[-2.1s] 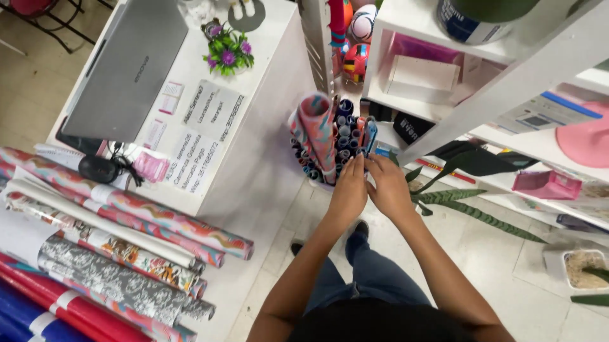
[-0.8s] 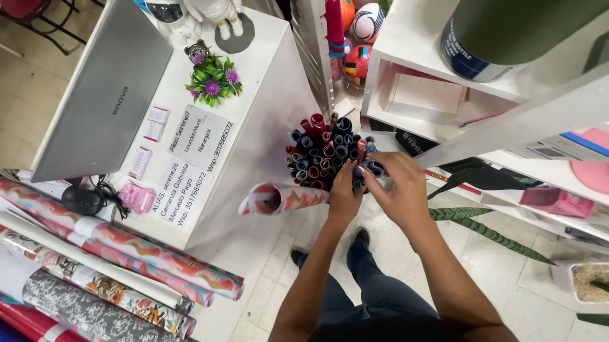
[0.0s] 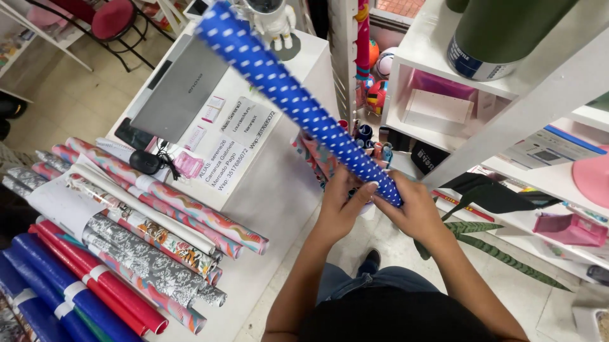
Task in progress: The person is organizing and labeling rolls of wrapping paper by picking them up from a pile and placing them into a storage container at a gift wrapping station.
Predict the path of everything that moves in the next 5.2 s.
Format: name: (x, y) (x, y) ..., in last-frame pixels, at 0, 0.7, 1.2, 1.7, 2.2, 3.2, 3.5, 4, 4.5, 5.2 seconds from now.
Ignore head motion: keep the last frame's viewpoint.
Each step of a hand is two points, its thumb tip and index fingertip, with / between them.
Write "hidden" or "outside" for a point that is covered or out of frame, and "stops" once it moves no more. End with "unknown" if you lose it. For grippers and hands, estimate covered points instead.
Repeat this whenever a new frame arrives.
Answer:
blue polka-dot wrapping paper roll: (322, 128) (162, 215) (87, 282) (66, 298) (58, 309) stops
blue polka-dot wrapping paper roll: hidden hidden hidden hidden hidden hidden hidden hidden (377, 171) (331, 217)
left hand: (377, 183)/(368, 148) (190, 252)/(154, 244) outside/(59, 341) outside (159, 314)/(135, 287) (358, 187)/(355, 156) (363, 168)/(359, 168) (355, 161)/(355, 151) (381, 172)/(368, 151) (335, 248)/(316, 213)
right hand: (373, 199)/(383, 178) (246, 292)/(217, 253) outside outside (171, 310)/(139, 284) (370, 182)/(369, 156) (368, 168)/(364, 162) (360, 163)/(363, 162) (380, 164)/(380, 150) (356, 262)/(336, 258)

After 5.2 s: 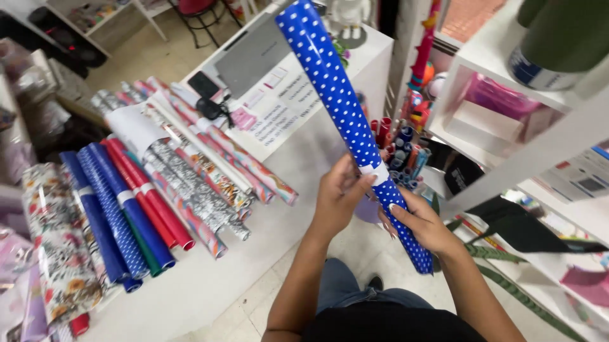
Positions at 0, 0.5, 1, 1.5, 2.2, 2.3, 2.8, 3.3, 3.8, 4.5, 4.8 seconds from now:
blue polka-dot wrapping paper roll: (373, 171) (227, 177) (127, 201) (110, 206) (106, 201) (106, 200) (109, 195) (116, 192) stops
left hand: (381, 176)/(370, 146) (216, 196)/(203, 180) (108, 223)/(99, 211) (87, 231)/(83, 221) (115, 243)/(95, 226) (114, 242)/(93, 224) (122, 243)/(113, 224) (136, 243)/(123, 219) (235, 230)/(229, 197) (394, 217)/(396, 186) (402, 182)/(404, 162)
right hand: (391, 207)/(373, 201) (252, 233)/(237, 221) (140, 251)/(141, 238) (120, 269)/(125, 240) (130, 259)/(126, 224) (134, 262)/(128, 225) (140, 255)/(117, 226) (147, 246)/(125, 224) (242, 235)/(234, 199) (394, 223)/(399, 187) (402, 193)/(405, 167)

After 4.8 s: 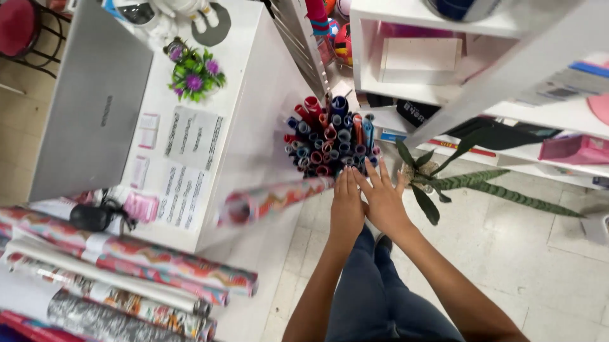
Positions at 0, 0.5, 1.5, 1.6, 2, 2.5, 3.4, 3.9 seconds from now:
white roll with black dots: hidden hidden (329, 216) (299, 227) (281, 304) outside outside outside
left hand: (359, 193)/(351, 170) (347, 166)/(345, 151) (372, 256)/(351, 226) (361, 296)/(340, 264) outside outside outside outside
right hand: (365, 201)/(355, 172) (351, 160)/(348, 155) (379, 262)/(379, 231) (370, 298)/(362, 279) outside outside outside outside

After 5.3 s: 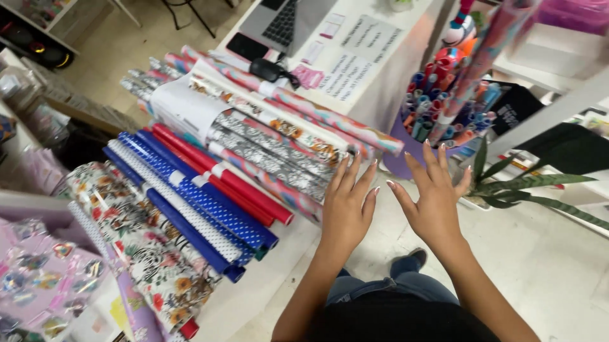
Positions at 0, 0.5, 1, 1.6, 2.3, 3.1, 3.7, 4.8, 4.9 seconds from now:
blue polka-dot wrapping paper roll: hidden hidden hidden hidden (547, 91) (519, 123) (308, 163) (184, 175) (183, 171)
left hand: (376, 189)/(377, 164) (530, 171)/(536, 144) (480, 119)/(481, 101) (479, 81)/(477, 87) (529, 116)/(526, 86) (551, 169)/(530, 151) (347, 195)/(313, 179) (201, 211)/(184, 198) (207, 214)/(193, 199)
right hand: (390, 183)/(405, 158) (526, 173)/(544, 151) (507, 120)/(515, 103) (479, 109)/(483, 87) (555, 84)/(561, 72) (550, 147)/(543, 132) (370, 216)/(354, 213) (234, 229)/(211, 196) (231, 223)/(205, 190)

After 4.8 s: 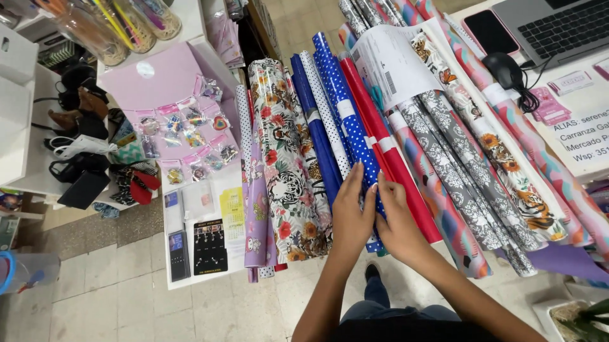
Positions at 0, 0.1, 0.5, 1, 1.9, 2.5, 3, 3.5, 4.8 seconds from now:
blue polka-dot wrapping paper roll: (353, 131) (353, 126) (340, 133) stops
left hand: (374, 186)/(361, 161) (373, 191)/(368, 167) (373, 199)/(367, 174) (504, 254)/(500, 221) outside outside outside outside outside
right hand: (378, 218)/(379, 173) (377, 209)/(377, 164) (381, 216)/(369, 178) (506, 259)/(500, 220) outside outside outside outside outside

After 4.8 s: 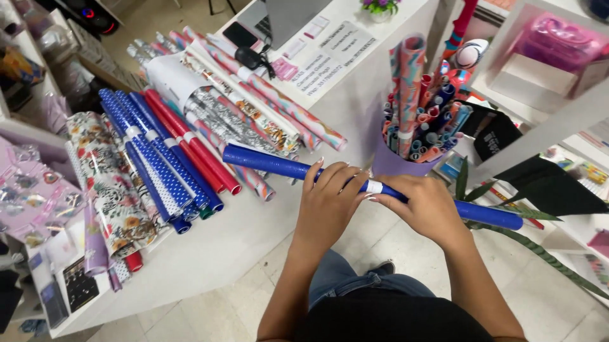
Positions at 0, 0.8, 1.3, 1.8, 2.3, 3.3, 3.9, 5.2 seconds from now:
solid blue wrapping paper roll: (372, 186) (241, 161) (154, 155) (153, 147) (168, 135) (175, 133) (175, 133) hidden
left hand: (369, 193)/(367, 174) (198, 194)/(203, 174) (149, 184)/(131, 170) (152, 180)/(139, 166) (158, 185)/(154, 166) (228, 183)/(231, 161) (366, 195)/(376, 164) (446, 122)/(450, 110)
right hand: (374, 197)/(374, 180) (216, 159)/(208, 150) (163, 208)/(165, 170) (162, 193)/(161, 168) (194, 183)/(184, 155) (234, 179)/(230, 158) (363, 194)/(386, 166) (453, 123)/(457, 102)

